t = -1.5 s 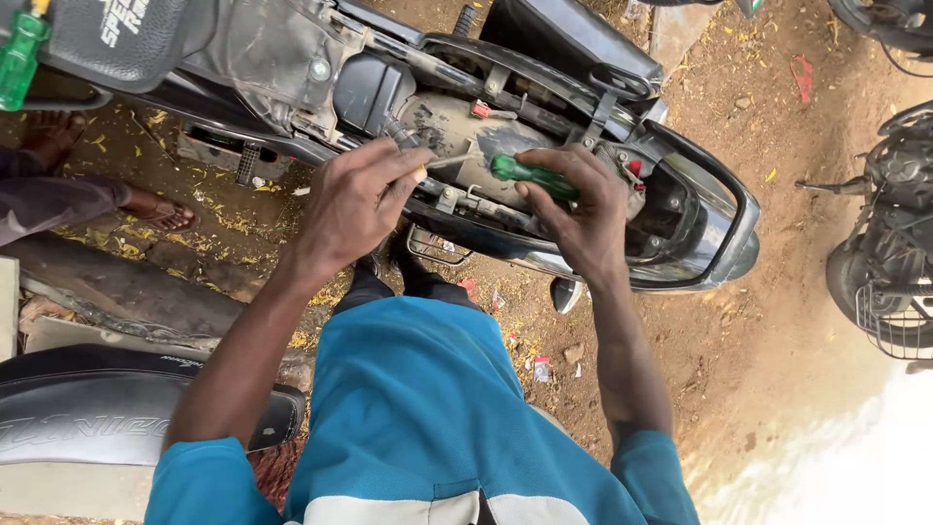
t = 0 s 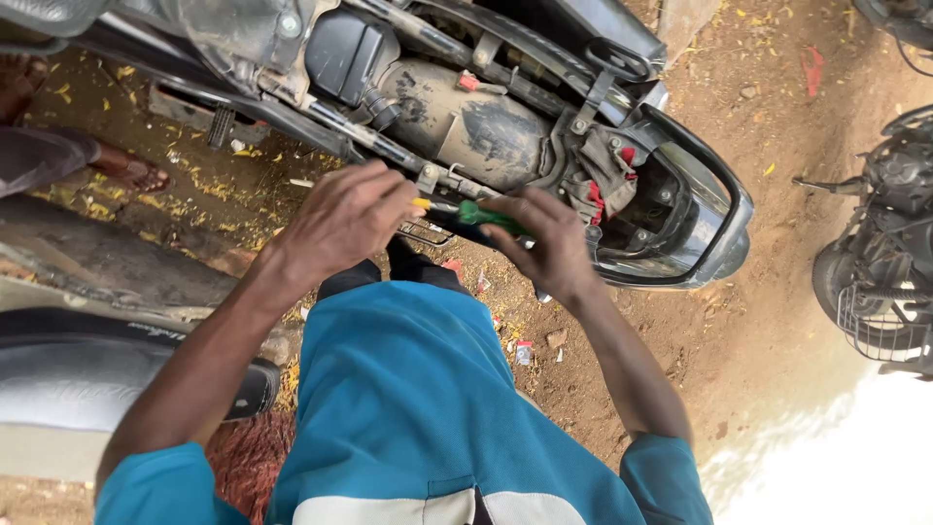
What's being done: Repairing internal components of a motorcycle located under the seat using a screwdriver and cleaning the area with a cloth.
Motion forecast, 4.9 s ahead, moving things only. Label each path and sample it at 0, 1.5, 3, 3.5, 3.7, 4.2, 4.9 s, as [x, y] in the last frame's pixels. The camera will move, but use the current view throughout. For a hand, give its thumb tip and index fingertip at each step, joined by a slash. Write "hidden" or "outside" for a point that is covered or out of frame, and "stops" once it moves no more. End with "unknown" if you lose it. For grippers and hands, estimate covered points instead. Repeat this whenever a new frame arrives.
short yellow screwdriver with green handle: [455, 211] [456, 243] [456, 223] [420, 151] [369, 142] [355, 152] [354, 143]
long yellow screwdriver with green handle: hidden hidden outside [382, 139] [370, 103] [396, 116] [411, 111]
dirty red and grey cloth: [602, 178] [602, 178] [602, 178] [602, 178] [602, 178] [629, 171] [649, 132]
left hand: [421, 209]/[413, 198] [410, 237]/[398, 239] outside [412, 170]/[407, 177] [397, 177]/[389, 169] [365, 166]/[370, 195] [362, 160]/[367, 180]
right hand: [481, 232]/[484, 206] [483, 249]/[483, 242] [467, 238]/[466, 239] [423, 201]/[426, 159] [399, 218]/[394, 181] [577, 174]/[598, 148] [613, 148]/[611, 119]

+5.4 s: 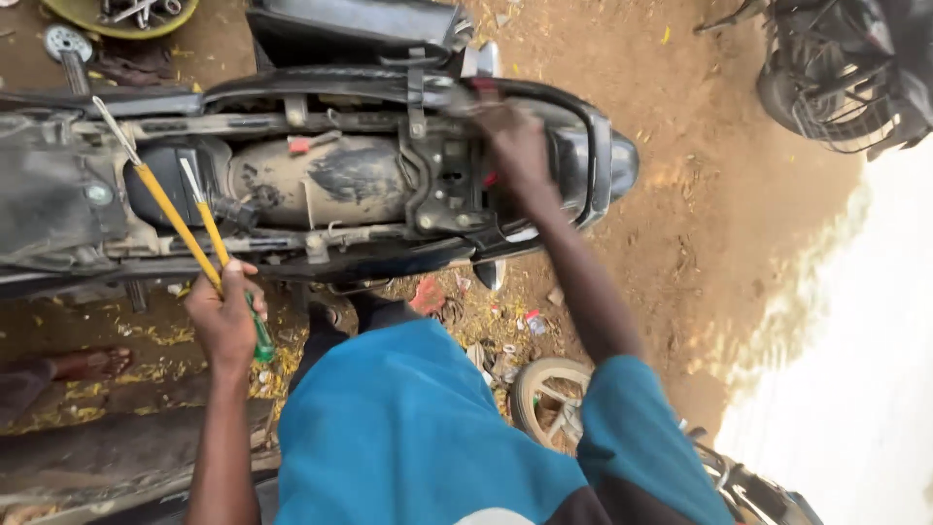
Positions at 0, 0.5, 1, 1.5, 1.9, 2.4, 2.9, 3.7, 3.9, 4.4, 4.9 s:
short yellow screwdriver with green handle: [219, 248] [219, 237] [210, 233] [264, 238] [266, 245] [273, 248] [302, 244] [240, 288] [241, 284] stops
long yellow screwdriver with green handle: [178, 223] [177, 219] [173, 212] [253, 205] [254, 215] [255, 219] [275, 208] [211, 286] [210, 280] [213, 275] [213, 271]
dirty red and grey cloth: [478, 109] [469, 108] [571, 149] [556, 288] [527, 251] [511, 236] [433, 292] [441, 300] [434, 269] [475, 244] [452, 192]
left hand: [235, 263]/[253, 274] [236, 255]/[253, 267] [232, 256]/[248, 254] [281, 242]/[295, 255] [288, 256]/[302, 267] [290, 259]/[305, 271] [310, 244]/[322, 251] [268, 297]/[287, 293] [268, 293]/[288, 292] stops
right hand: [489, 122]/[479, 110] [453, 100]/[455, 69] [571, 129]/[580, 101] [576, 229]/[601, 209] [531, 253]/[524, 232] [522, 234]/[498, 219] [451, 279]/[424, 271] [420, 269]/[409, 253] [438, 231]/[425, 217] [479, 230]/[455, 197] [447, 173]/[448, 176]

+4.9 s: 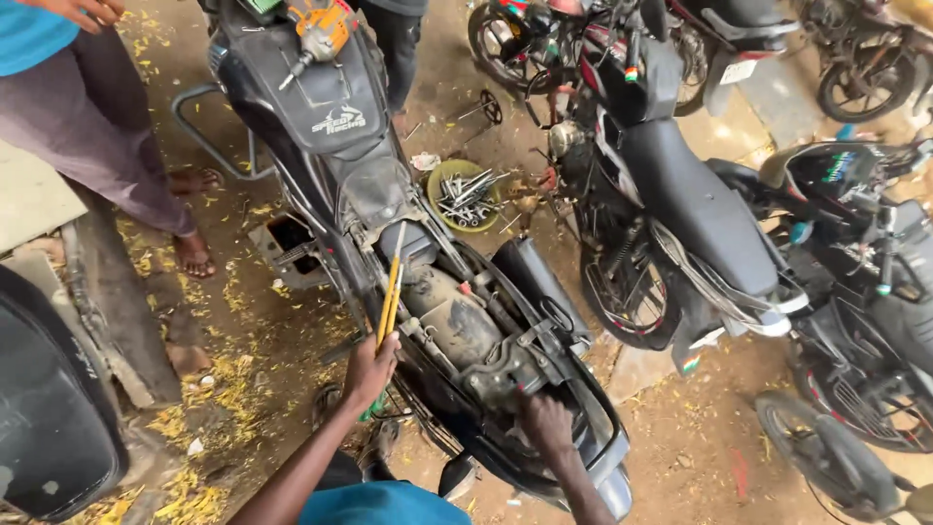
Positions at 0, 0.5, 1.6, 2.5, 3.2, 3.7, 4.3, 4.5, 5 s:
short yellow screwdriver with green handle: [391, 318] [387, 327] [365, 336] [351, 337] [403, 344] [378, 343] [396, 334] [400, 333] [404, 336]
long yellow screwdriver with green handle: [388, 300] [379, 311] [354, 311] [340, 312] [400, 323] [372, 321] [390, 316] [397, 309] [404, 314]
dirty red and grey cloth: [528, 405] [538, 439] [565, 366] [548, 342] [594, 444] [585, 398] [593, 405] [603, 460] [535, 438]
left hand: [394, 337]/[399, 348] [385, 348]/[389, 365] [368, 350]/[371, 363] [353, 352]/[357, 365] [403, 359]/[402, 373] [381, 360]/[380, 370] [396, 353]/[396, 363] [401, 345]/[399, 358] [403, 350]/[397, 364]
right hand: [525, 402]/[522, 405] [553, 428]/[557, 411] [559, 384]/[562, 353] [525, 346]/[546, 335] [602, 449]/[600, 425] [596, 391]/[591, 377] [602, 404]/[592, 384] [606, 461]/[603, 438] [515, 467]/[526, 447]

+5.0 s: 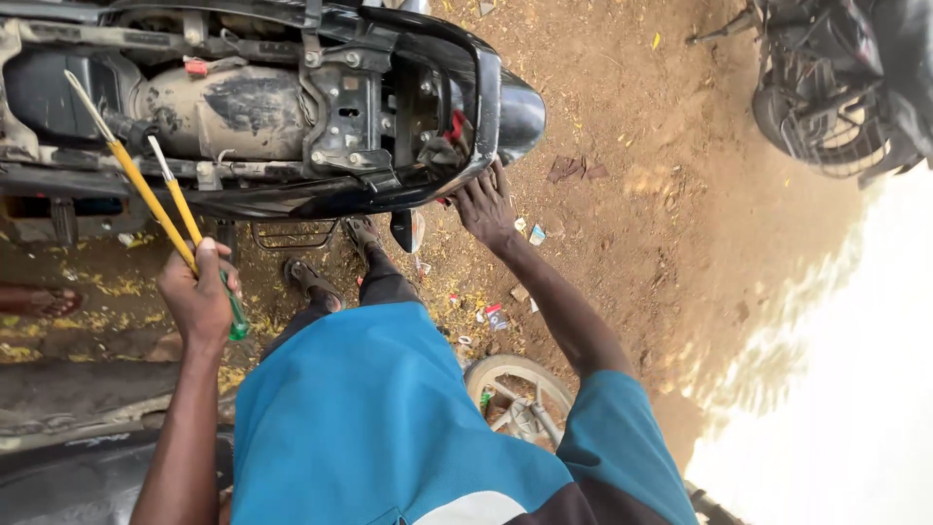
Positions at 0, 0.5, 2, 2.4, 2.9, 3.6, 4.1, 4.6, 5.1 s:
short yellow screwdriver with green handle: [191, 227] [188, 231] [211, 205] [204, 224] [203, 212] [144, 263] [140, 307] [128, 383] [142, 445]
long yellow screwdriver with green handle: [155, 209] [155, 211] [184, 187] [183, 202] [177, 197] [93, 252] [100, 306] [99, 392] [115, 463]
dirty red and grey cloth: [449, 157] [442, 187] [416, 208] [356, 186] [453, 157] [395, 154] [342, 164] [269, 179] [239, 161]
left hand: [209, 241]/[225, 255] [206, 247]/[221, 259] [222, 224]/[235, 238] [218, 238]/[232, 256] [220, 236]/[236, 244] [164, 272]/[188, 277] [161, 313]/[185, 312] [156, 383]/[177, 377] [167, 442]/[188, 433]
right hand: [453, 198]/[449, 173] [446, 207]/[419, 194] [428, 210]/[430, 184] [378, 230]/[353, 208] [435, 153]/[418, 120] [401, 186]/[362, 177] [360, 217]/[313, 197] [290, 217]/[252, 215] [259, 200]/[230, 193]

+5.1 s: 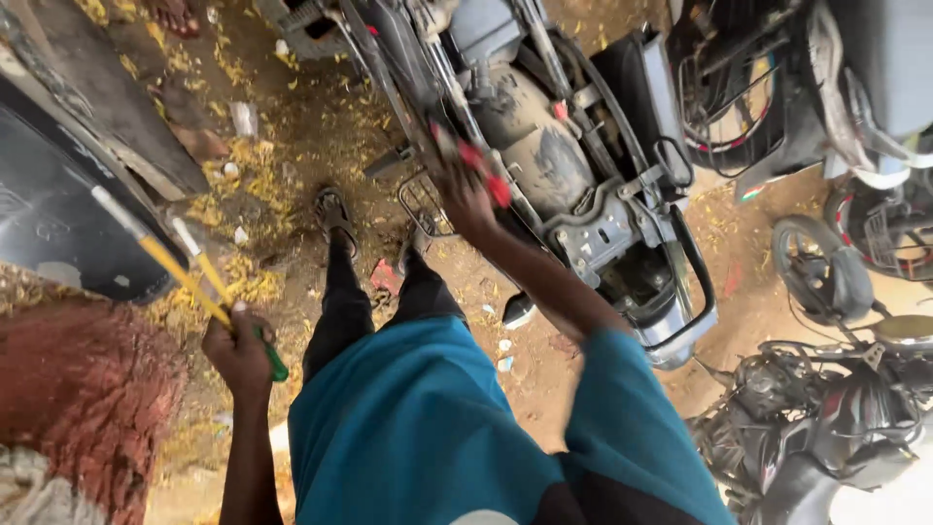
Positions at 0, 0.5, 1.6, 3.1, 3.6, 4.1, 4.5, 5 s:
short yellow screwdriver with green handle: [220, 287] [228, 283] [217, 291] [195, 259] [214, 218] [283, 185] [370, 189] [427, 190]
long yellow screwdriver with green handle: [185, 280] [200, 278] [196, 292] [168, 254] [185, 210] [260, 169] [357, 176] [423, 175]
dirty red and grey cloth: [469, 160] [445, 112] [412, 0] [456, 133] [497, 219] [526, 258] [555, 273] [710, 241]
left hand: [243, 305]/[260, 313] [245, 298]/[261, 305] [242, 312]/[249, 309] [215, 275]/[229, 278] [235, 237]/[247, 243] [294, 216]/[305, 223] [374, 224]/[382, 231] [427, 228]/[427, 234]
right hand: [448, 191]/[437, 167] [439, 137]/[414, 109] [400, 39]/[385, 2] [452, 155]/[454, 141] [471, 226]/[474, 214] [514, 296]/[517, 286] [541, 307]/[532, 296] [708, 243]/[713, 234]

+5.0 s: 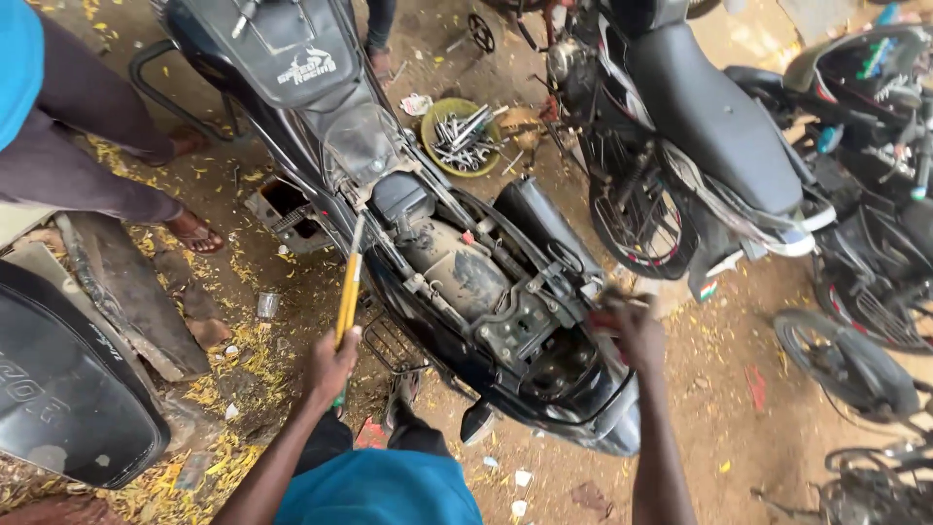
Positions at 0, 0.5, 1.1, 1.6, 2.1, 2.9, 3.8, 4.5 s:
short yellow screwdriver with green handle: [351, 303] [420, 305] hidden hidden [395, 297] [397, 315] [412, 310] [395, 317]
long yellow screwdriver with green handle: [347, 292] [427, 287] [406, 292] [398, 301] [401, 289] [402, 293] [416, 300] [400, 315]
dirty red and grey cloth: [615, 309] [631, 355] [591, 327] [572, 308] [561, 300] [526, 278] [492, 225] [467, 217]
left hand: [353, 333]/[358, 341] [423, 306]/[411, 303] [415, 314]/[408, 312] [405, 322]/[396, 322] [400, 319]/[389, 314] [406, 327]/[389, 321] [415, 331]/[394, 319] [401, 339]/[384, 332]
right hand: [611, 310]/[619, 304] [630, 343]/[627, 334] [593, 328]/[591, 320] [537, 321]/[554, 298] [545, 319]/[543, 309] [505, 286]/[519, 266] [468, 231]/[462, 213] [458, 212]/[461, 205]

